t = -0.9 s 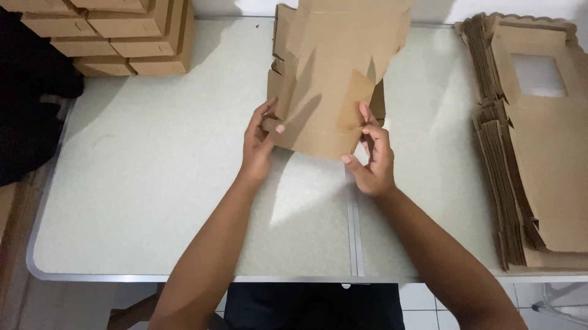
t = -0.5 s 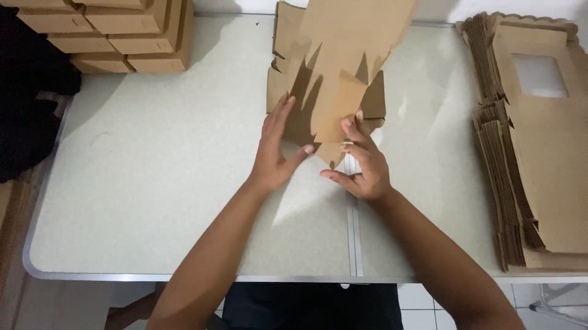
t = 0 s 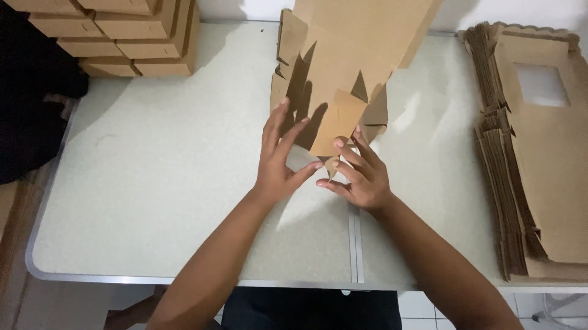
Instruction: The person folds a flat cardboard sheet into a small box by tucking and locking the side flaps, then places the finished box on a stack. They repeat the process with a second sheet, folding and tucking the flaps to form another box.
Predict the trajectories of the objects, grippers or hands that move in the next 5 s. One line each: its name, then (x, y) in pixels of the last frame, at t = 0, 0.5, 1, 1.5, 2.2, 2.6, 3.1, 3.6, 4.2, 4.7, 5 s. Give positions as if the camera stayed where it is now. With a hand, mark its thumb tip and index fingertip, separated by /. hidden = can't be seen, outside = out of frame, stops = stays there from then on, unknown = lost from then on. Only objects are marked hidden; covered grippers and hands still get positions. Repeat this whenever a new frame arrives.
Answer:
brown die-cut cardboard box sheet: (347, 57) (335, 65) (336, 79) (336, 86) (325, 82) (303, 99) (284, 112) (282, 119) (281, 122) stops
left hand: (325, 161)/(310, 119) (284, 133)/(270, 105) (285, 132)/(266, 102) (265, 119)/(275, 107) (273, 120)/(280, 100) (306, 152)/(303, 111) (301, 135)/(310, 116) (317, 148)/(320, 150) (316, 145)/(321, 149) (316, 145)/(320, 149) (320, 149)/(326, 151)
right hand: (316, 182)/(333, 164) (353, 151)/(370, 126) (332, 165)/(351, 135) (343, 164)/(356, 133) (406, 140)/(398, 114) (414, 134)/(399, 114) (344, 166)/(339, 155) (337, 150)/(348, 159) (337, 150)/(345, 152) (332, 149)/(340, 140) (332, 151)/(337, 134)

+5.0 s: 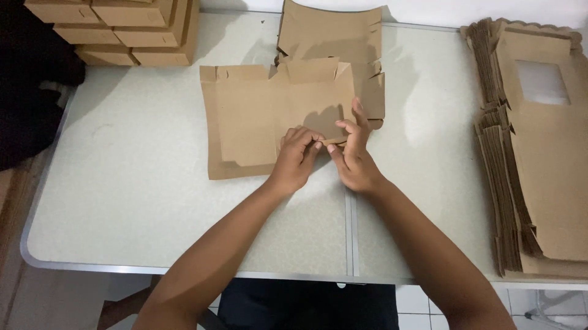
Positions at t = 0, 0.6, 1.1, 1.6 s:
brown die-cut cardboard box sheet: (278, 116) (278, 114) (275, 112) (275, 103)
left hand: (319, 142)/(325, 144) (321, 144)/(332, 144) (318, 146)/(333, 145) (323, 153)/(335, 154)

